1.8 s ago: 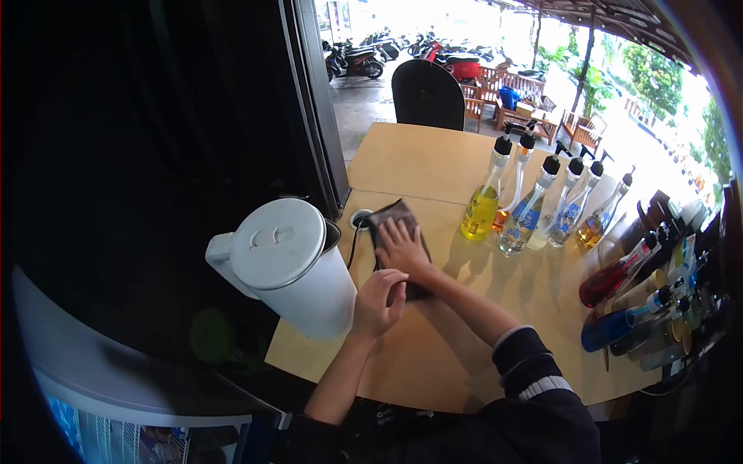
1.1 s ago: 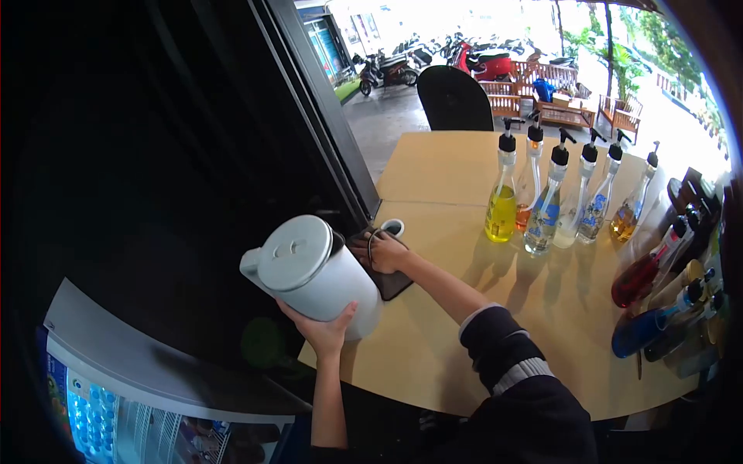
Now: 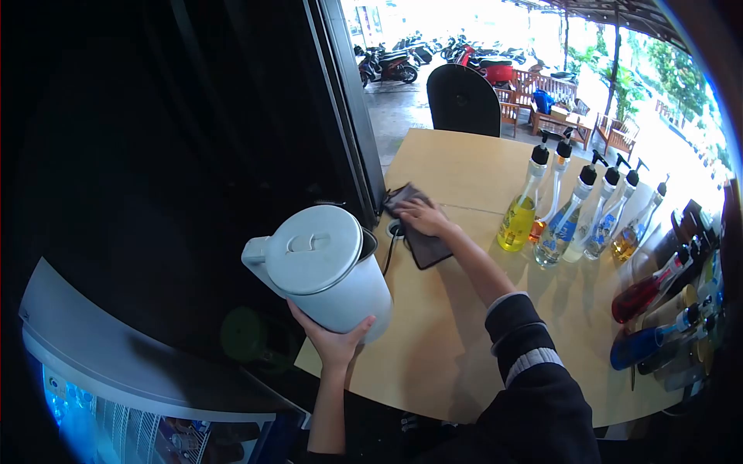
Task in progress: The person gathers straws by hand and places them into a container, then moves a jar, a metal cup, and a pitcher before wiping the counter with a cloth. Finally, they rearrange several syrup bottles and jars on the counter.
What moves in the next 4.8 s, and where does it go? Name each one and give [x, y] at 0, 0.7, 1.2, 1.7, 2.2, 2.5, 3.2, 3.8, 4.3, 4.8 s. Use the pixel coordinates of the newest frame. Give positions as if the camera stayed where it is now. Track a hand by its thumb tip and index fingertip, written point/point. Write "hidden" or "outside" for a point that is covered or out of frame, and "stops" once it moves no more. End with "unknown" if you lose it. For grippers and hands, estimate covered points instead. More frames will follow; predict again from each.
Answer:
white electric kettle: [331, 276] [336, 271] [355, 246] stops
dark brown cloth: [419, 226] [467, 220] [446, 255] [444, 322] [422, 359] [343, 348] [461, 370] [572, 362] stops
left hand: [372, 317]/[292, 290] [376, 315]/[300, 284] [390, 285]/[312, 249] [350, 308]/[302, 293] [298, 372]/[274, 357] [282, 385]/[266, 372] [390, 396]/[381, 377] [480, 403]/[481, 383] [581, 407]/[591, 387] [569, 402]/[578, 381]
right hand: [403, 214]/[396, 209] [456, 205]/[463, 188] [430, 248]/[429, 227] [426, 333]/[412, 310] [397, 375]/[384, 349] [310, 354]/[305, 329] [435, 388]/[444, 362] [580, 364]/[592, 346] [657, 334]/[669, 321] [656, 326]/[663, 317]

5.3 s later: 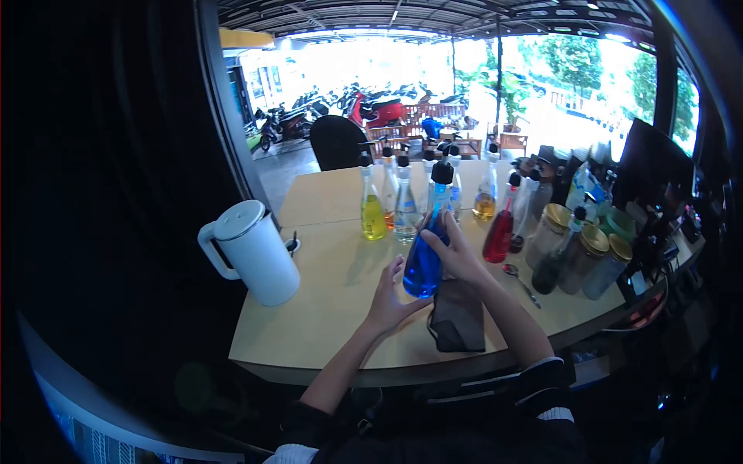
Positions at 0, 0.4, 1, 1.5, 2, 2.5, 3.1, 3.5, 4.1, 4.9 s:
dark brown cloth: [459, 316] [459, 316] [459, 316] [459, 316] [459, 316] [459, 316] [459, 316] [459, 316] [458, 308] [459, 298]
blue syrup pump bottle: [427, 251] [340, 245] [292, 199] [281, 206] [272, 199] [276, 206] [277, 207] [278, 214] stops
left hand: [427, 292]/[405, 259] [357, 277]/[336, 250] [336, 285]/[327, 273] [336, 287]/[327, 272] [336, 287]/[327, 272] [335, 287]/[327, 272] [334, 292]/[327, 271] [335, 288]/[329, 274] [461, 257]/[457, 258] [509, 246]/[492, 224]
right hand: [423, 229]/[428, 216] [325, 232]/[337, 216] [281, 187]/[289, 177] [269, 196]/[277, 186] [264, 200]/[273, 191] [264, 204]/[275, 191] [274, 227]/[287, 209] [293, 228]/[294, 218] [474, 257]/[476, 255] [517, 283]/[517, 279]

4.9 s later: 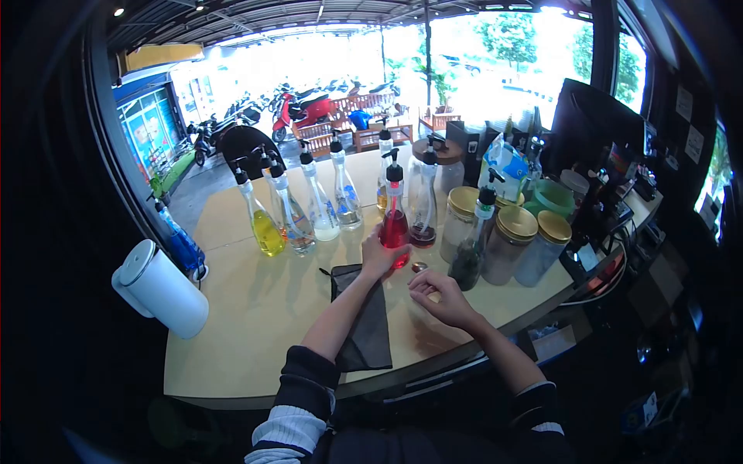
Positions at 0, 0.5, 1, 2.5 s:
red syrup pump bottle: [395, 227] [294, 249] [217, 254] [200, 235]
left hand: [410, 245]/[389, 222] [313, 262]/[292, 244] [231, 289]/[216, 275] [245, 308]/[231, 295]
right hand: [414, 292]/[414, 286] [290, 270]/[299, 238] [210, 268]/[220, 244] [193, 245]/[204, 227]

